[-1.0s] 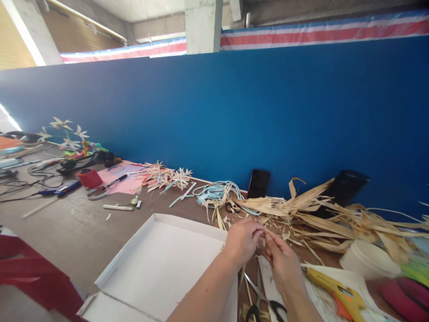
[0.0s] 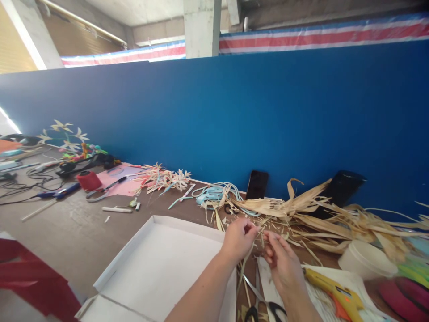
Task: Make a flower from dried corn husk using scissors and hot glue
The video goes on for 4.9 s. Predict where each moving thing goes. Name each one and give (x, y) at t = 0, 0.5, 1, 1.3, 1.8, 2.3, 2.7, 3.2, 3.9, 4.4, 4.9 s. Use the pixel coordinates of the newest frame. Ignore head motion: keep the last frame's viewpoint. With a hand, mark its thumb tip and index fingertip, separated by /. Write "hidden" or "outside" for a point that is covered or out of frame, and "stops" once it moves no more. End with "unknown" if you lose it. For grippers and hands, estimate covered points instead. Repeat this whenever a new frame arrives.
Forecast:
wide pale corn husk piece: (255, 240) (258, 239) (257, 237) (257, 237) (250, 247) (250, 246) (250, 246) (252, 242) (249, 248) stops
left hand: (257, 227)/(256, 231) (261, 232)/(265, 232) (258, 232)/(262, 234) (257, 231)/(261, 234) (259, 225)/(260, 230) (258, 227)/(258, 232) (260, 225)/(260, 230) (257, 228)/(258, 232) (260, 228)/(261, 229) (263, 231)/(260, 223) (264, 237)/(261, 229)
right hand: (269, 235)/(267, 232) (266, 236)/(262, 233) (264, 238)/(262, 235) (263, 239)/(261, 232) (264, 242)/(260, 230) (264, 242)/(258, 234) (264, 238)/(260, 232) (263, 239)/(260, 233) (272, 236)/(273, 226) (265, 237)/(262, 232) (265, 237)/(262, 236)

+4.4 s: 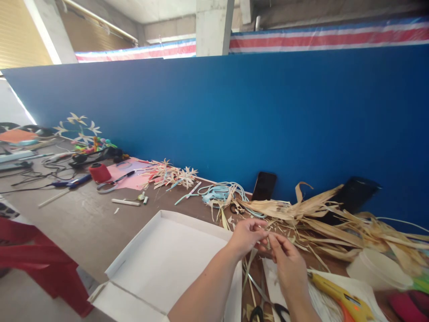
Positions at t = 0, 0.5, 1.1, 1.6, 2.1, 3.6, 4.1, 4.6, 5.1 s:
wide pale corn husk piece: (255, 250) (255, 250) (255, 252) (255, 254) (258, 244) (264, 238) stops
left hand: (271, 232)/(268, 225) (272, 238)/(269, 230) (267, 241)/(266, 233) (271, 242)/(268, 234) (257, 235)/(254, 237) (268, 235)/(264, 233) (266, 237)/(263, 235) stops
right hand: (273, 238)/(269, 234) (272, 238)/(269, 238) (267, 238)/(264, 239) (271, 238)/(269, 244) (277, 236)/(276, 235) (268, 239)/(265, 235) (268, 240)/(265, 236) (266, 240)/(263, 238) (266, 239)/(264, 240)

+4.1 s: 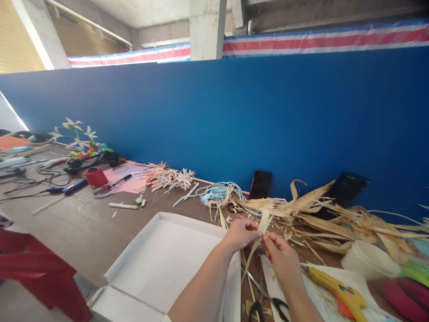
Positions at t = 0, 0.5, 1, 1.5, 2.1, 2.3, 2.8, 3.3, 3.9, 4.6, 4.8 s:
wide pale corn husk piece: (259, 235) (259, 232) (258, 232) (258, 232) (251, 220) (233, 208) (228, 205) (233, 208) (235, 215) (228, 218) (228, 218)
thin corn husk strip: hidden hidden hidden hidden (265, 236) (276, 233) (282, 232) (280, 233) (273, 234) (265, 233) (265, 234)
left hand: (263, 234)/(260, 232) (261, 234)/(259, 233) (260, 233)/(259, 233) (260, 234)/(258, 235) (248, 212)/(246, 214) (230, 202)/(230, 202) (221, 199)/(220, 201) (234, 208)/(238, 211) (245, 215)/(244, 222) (262, 237)/(261, 237) (262, 238)/(261, 238)
right hand: (265, 236)/(262, 233) (263, 237)/(261, 236) (263, 236)/(262, 237) (263, 237)/(262, 238) (271, 234)/(269, 235) (285, 235)/(287, 236) (297, 235)/(299, 238) (294, 235)/(295, 236) (282, 233)/(285, 232) (274, 233)/(272, 229) (276, 231)/(272, 228)

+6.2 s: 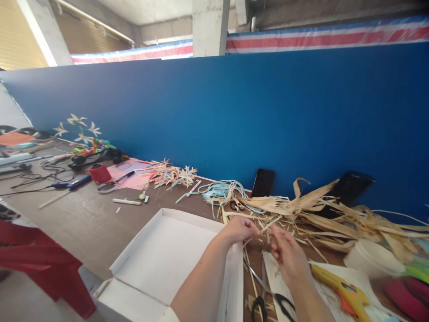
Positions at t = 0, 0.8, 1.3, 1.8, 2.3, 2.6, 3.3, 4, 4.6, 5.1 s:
thin corn husk strip: (265, 228) (258, 230) (256, 228) (256, 228) (267, 237) (266, 239) (267, 237) (267, 235) (271, 235) (275, 231)
left hand: (260, 234)/(260, 235) (262, 223)/(257, 224) (260, 220)/(256, 221) (260, 219)/(256, 223) (268, 239)/(270, 242) (268, 237)/(270, 242) (267, 242)/(265, 240) (266, 241)/(266, 241) (267, 243)/(266, 242) (272, 242)/(268, 241)
right hand: (275, 230)/(273, 226) (258, 236)/(255, 239) (256, 239)/(255, 238) (262, 235)/(260, 232) (273, 234)/(267, 225) (273, 233)/(269, 229) (273, 232)/(272, 231) (271, 232)/(267, 227) (272, 233)/(272, 230) (271, 233)/(271, 231)

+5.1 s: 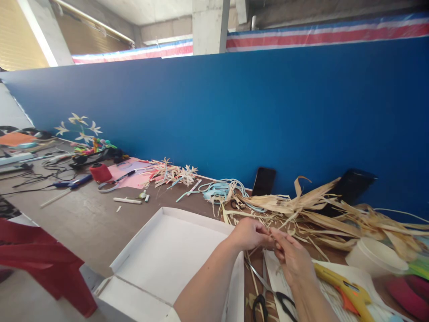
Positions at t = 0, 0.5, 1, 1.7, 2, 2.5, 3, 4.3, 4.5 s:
thin corn husk strip: (276, 230) (275, 229) (274, 230) (271, 234) (272, 233) (272, 235) (268, 234) (268, 235) (265, 231)
left hand: (273, 241)/(269, 239) (270, 240)/(266, 245) (275, 246)/(264, 240) (267, 237)/(264, 237) (262, 236)/(262, 236) (263, 239)/(261, 239) (262, 234)/(261, 235) (265, 236)/(267, 236) (263, 228)/(266, 229)
right hand: (272, 231)/(272, 229) (270, 232)/(270, 232) (270, 230)/(271, 233) (276, 228)/(271, 225) (277, 228)/(272, 225) (281, 230)/(282, 234) (285, 227)/(274, 222) (272, 237)/(269, 235) (269, 237)/(265, 234)

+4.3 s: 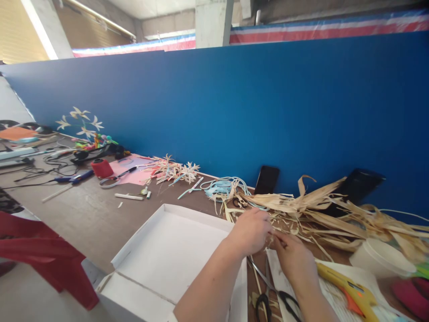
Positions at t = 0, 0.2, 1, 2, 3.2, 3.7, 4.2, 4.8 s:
left hand: (269, 235)/(271, 235) (268, 227)/(270, 228) (267, 222)/(269, 218) (265, 227)/(265, 229) (263, 233)/(264, 233) (268, 234)/(266, 233) (269, 238)/(268, 239) (271, 230)/(272, 226)
right hand: (275, 236)/(272, 233) (273, 236)/(269, 233) (275, 232)/(273, 230) (274, 231)/(273, 222) (270, 234)/(265, 229) (271, 233)/(270, 233) (276, 229)/(276, 229) (276, 229)/(278, 225)

